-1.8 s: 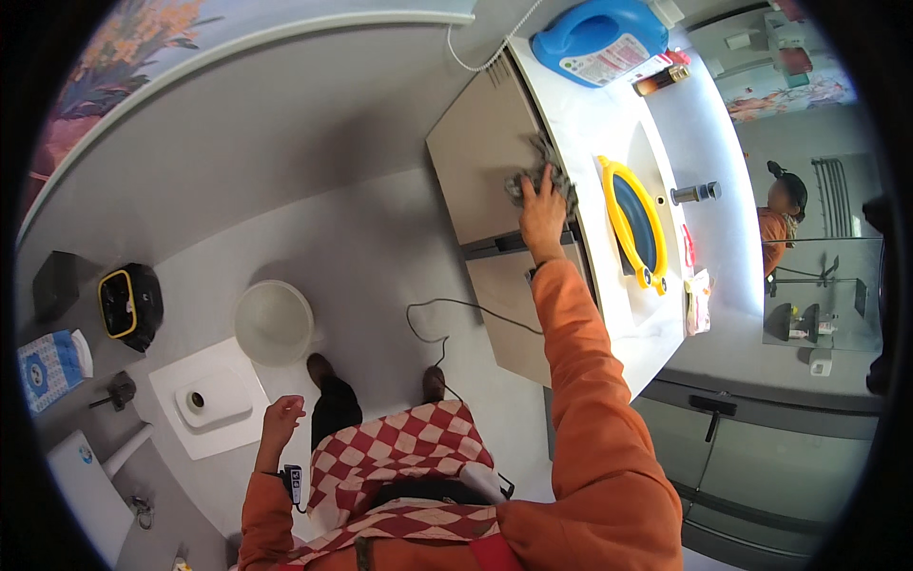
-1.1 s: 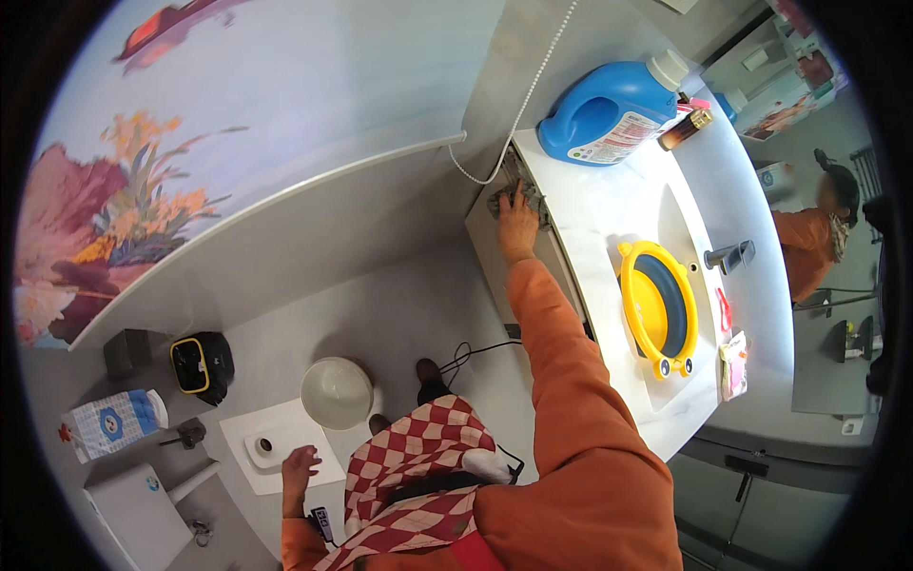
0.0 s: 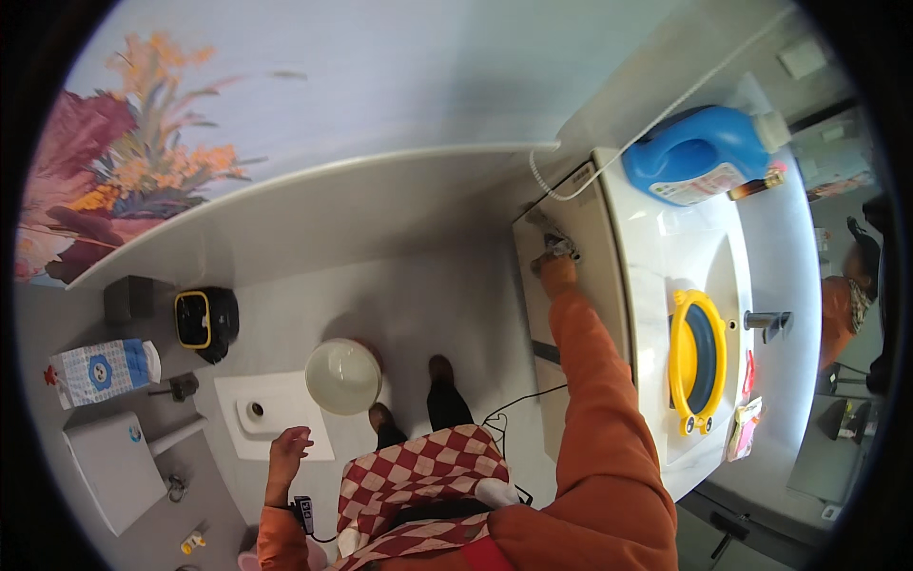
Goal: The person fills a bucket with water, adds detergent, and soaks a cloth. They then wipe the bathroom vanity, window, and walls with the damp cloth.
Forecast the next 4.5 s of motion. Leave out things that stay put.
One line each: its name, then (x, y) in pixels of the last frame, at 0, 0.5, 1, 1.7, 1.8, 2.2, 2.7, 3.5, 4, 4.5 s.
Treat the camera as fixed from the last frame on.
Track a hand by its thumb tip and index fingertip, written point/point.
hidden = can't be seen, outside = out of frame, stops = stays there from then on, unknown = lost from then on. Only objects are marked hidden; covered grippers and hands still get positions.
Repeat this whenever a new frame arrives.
gray cleaning cloth: (556, 248) (551, 317) (611, 273) (610, 271) (612, 275) (580, 330) (612, 314) (589, 288) (546, 316) (603, 316)
painted roller blind: (285, 93) (285, 93) (285, 93) (285, 93) (285, 93) hidden outside (204, 69) hidden hidden
white beaded blind chain: (649, 126) (649, 126) (649, 126) hidden hidden hidden outside (677, 129) (672, 86) (677, 75)
left hand: (306, 435)/(308, 431) (295, 397)/(300, 388) (296, 352)/(302, 334) (742, 94)/(714, 44) (796, 87)/(767, 63) (759, 150)/(742, 172) (587, 242)/(579, 246) (577, 256)/(581, 216) (636, 238)/(628, 253) (554, 270)/(544, 278)
right hand: (542, 275)/(545, 264) (569, 303)/(567, 292) (639, 230)/(663, 177) (632, 173)/(602, 169) (632, 179)/(603, 172) (591, 232)/(580, 229) (610, 285)/(621, 221) (602, 250)/(603, 262) (539, 293)/(544, 288) (603, 288)/(625, 237)

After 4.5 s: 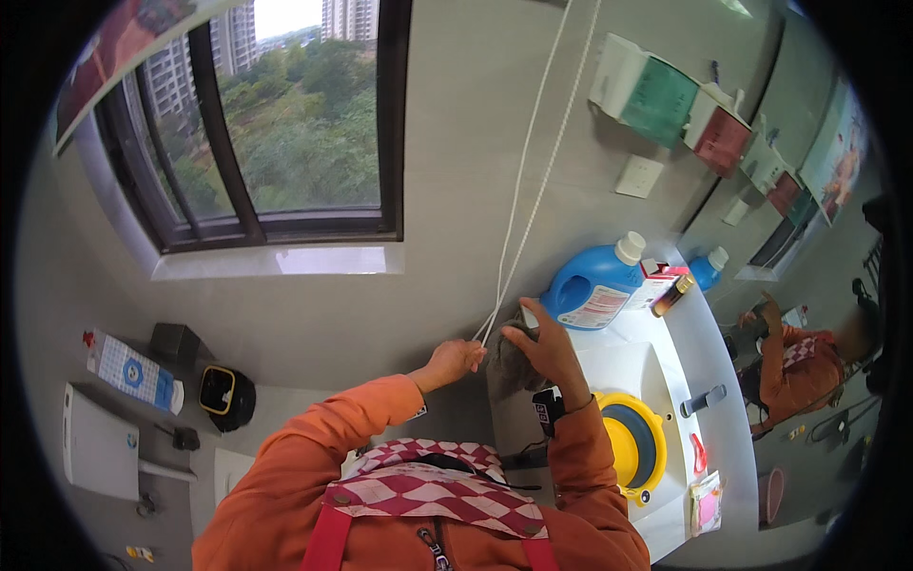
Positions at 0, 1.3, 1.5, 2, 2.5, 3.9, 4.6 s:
gray cleaning cloth: (512, 364) (309, 253) (243, 253) (259, 259) (372, 253) (170, 222) (180, 222)
white beaded blind chain: (542, 178) (439, 185) (439, 185) (439, 185) (439, 185) hidden hidden
left hand: (482, 349)/(475, 359) (245, 530)/(253, 531) (256, 528)/(263, 528) (243, 504)/(252, 507) (237, 494)/(244, 494) (262, 537)/(269, 537) (257, 528)/(264, 528)
right hand: (507, 335)/(527, 304) (307, 261)/(306, 250) (237, 266)/(237, 259) (261, 263)/(257, 255) (367, 269)/(369, 248) (175, 204)/(164, 201) (182, 233)/(181, 229)

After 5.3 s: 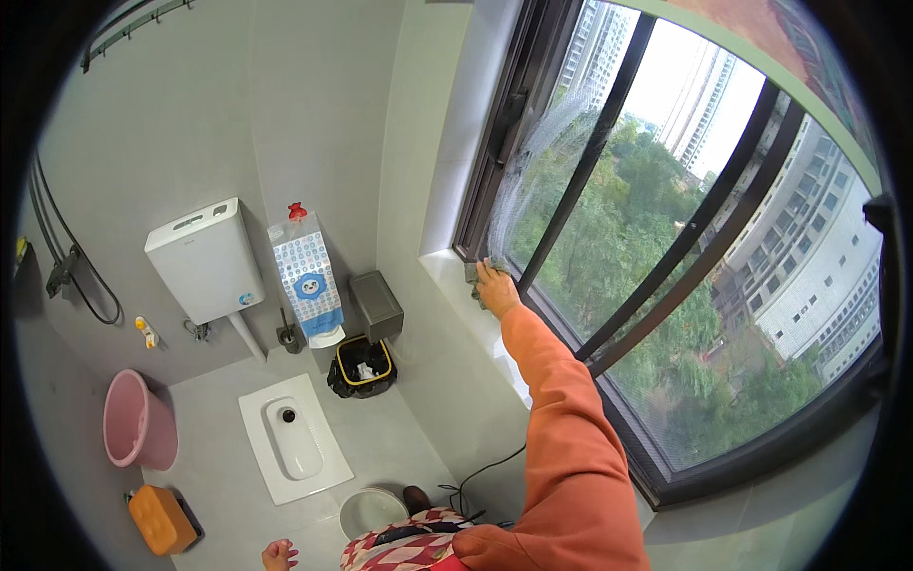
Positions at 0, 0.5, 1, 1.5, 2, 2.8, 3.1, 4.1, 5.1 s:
gray cleaning cloth: (484, 276) (610, 25) (519, 153) (655, 128) (557, 321) (522, 328) (540, 364) (438, 258) (807, 251)
left hand: (282, 541)/(287, 542) (269, 545)/(274, 547) (288, 534)/(292, 536) (274, 534)/(278, 535) (282, 531)/(288, 533) (298, 570)/(303, 570) (294, 555)/(298, 556) outside (290, 539)/(293, 538)
right hand: (481, 291)/(483, 282) (631, 34)/(617, 11) (528, 173)/(523, 153) (660, 142)/(645, 122) (569, 327)/(554, 315) (538, 327)/(524, 315) (558, 374)/(545, 355) (439, 268)/(439, 258) (813, 274)/(819, 242)

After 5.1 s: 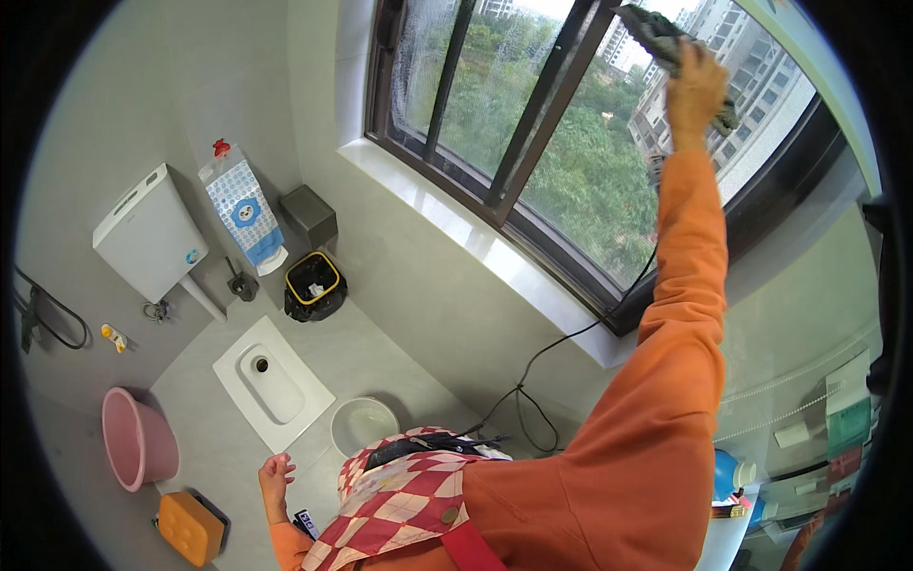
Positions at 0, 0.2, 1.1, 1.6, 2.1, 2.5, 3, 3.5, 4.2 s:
gray cleaning cloth: (671, 51) (585, 146) (760, 174) (648, 280) (576, 220) (495, 243) (487, 239) (485, 240) (342, 260)
left hand: (283, 456)/(287, 457) (293, 451)/(296, 452) (294, 432)/(298, 433) (287, 428)/(291, 430) (292, 461)/(297, 462) (303, 493)/(309, 494) (305, 506)/(310, 506) (299, 507)/(303, 506) (255, 450)/(260, 453)
right hand: (686, 70)/(679, 41) (585, 157)/(573, 138) (743, 197)/(749, 182) (650, 284)/(657, 270) (582, 232)/(575, 209) (504, 250)/(496, 229) (494, 243)/(492, 224) (491, 244)/(490, 227) (344, 237)/(344, 226)

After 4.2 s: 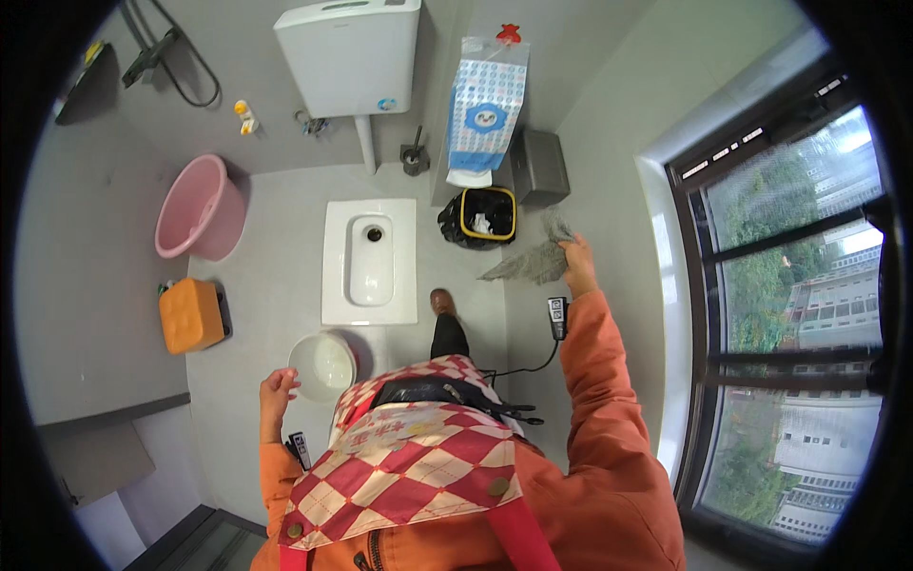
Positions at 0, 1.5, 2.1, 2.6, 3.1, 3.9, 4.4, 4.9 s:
gray cleaning cloth: (538, 258) (546, 161) (529, 179) (518, 179) (534, 174) (541, 156) (535, 171) (540, 225)
left hand: (291, 372)/(295, 373) (348, 263)/(345, 271) (333, 294)/(331, 303) (341, 323)/(341, 331) (348, 287)/(345, 296) (353, 284)/(350, 292) (358, 269)/(355, 276) (306, 268)/(306, 273)
right hand: (561, 240)/(568, 226) (538, 175)/(539, 153) (525, 199)/(516, 192) (511, 202)/(508, 196) (549, 169)/(541, 162) (543, 170)/(541, 149) (535, 200)/(521, 185) (551, 222)/(546, 206)

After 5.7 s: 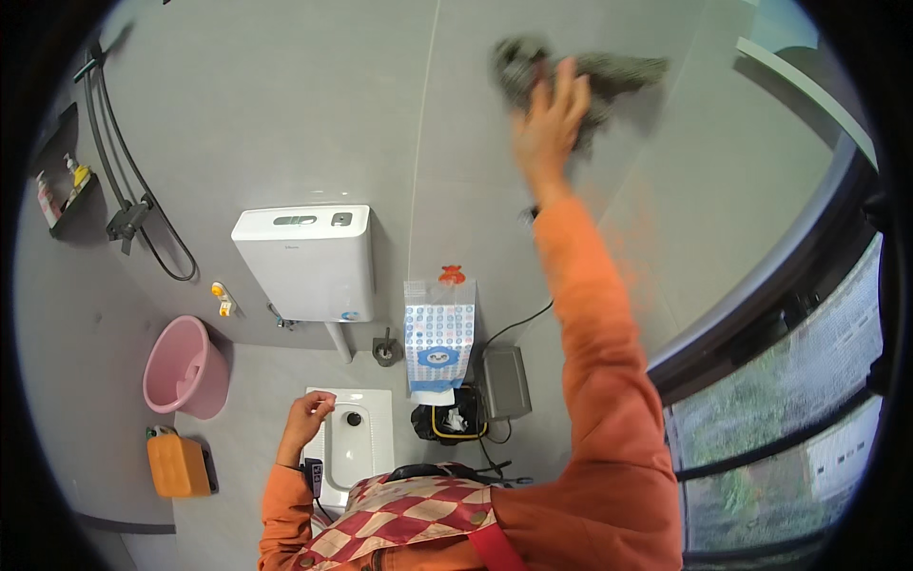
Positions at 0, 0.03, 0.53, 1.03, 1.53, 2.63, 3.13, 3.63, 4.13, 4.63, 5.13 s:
gray cleaning cloth: (564, 83) (537, 100) (498, 203) (502, 205) (504, 213) (585, 216) (554, 218) (509, 181) (423, 222) (450, 149) (636, 11)
left hand: (333, 402)/(333, 400) (337, 402)/(338, 401) (339, 400)/(342, 401) (312, 401)/(316, 405) (316, 402)/(318, 406) (329, 382)/(330, 384) (358, 366)/(358, 369) (366, 338)/(366, 337) (329, 377)/(332, 378) (305, 397)/(308, 399) (306, 395)/(307, 397)
right hand: (527, 104)/(532, 68) (508, 129)/(503, 94) (491, 212)/(475, 188) (503, 221)/(491, 191) (491, 220)/(481, 190) (577, 225)/(581, 199) (552, 229)/(548, 202) (507, 194)/(494, 165) (445, 240)/(419, 232) (451, 184)/(446, 152) (607, 18)/(631, 3)

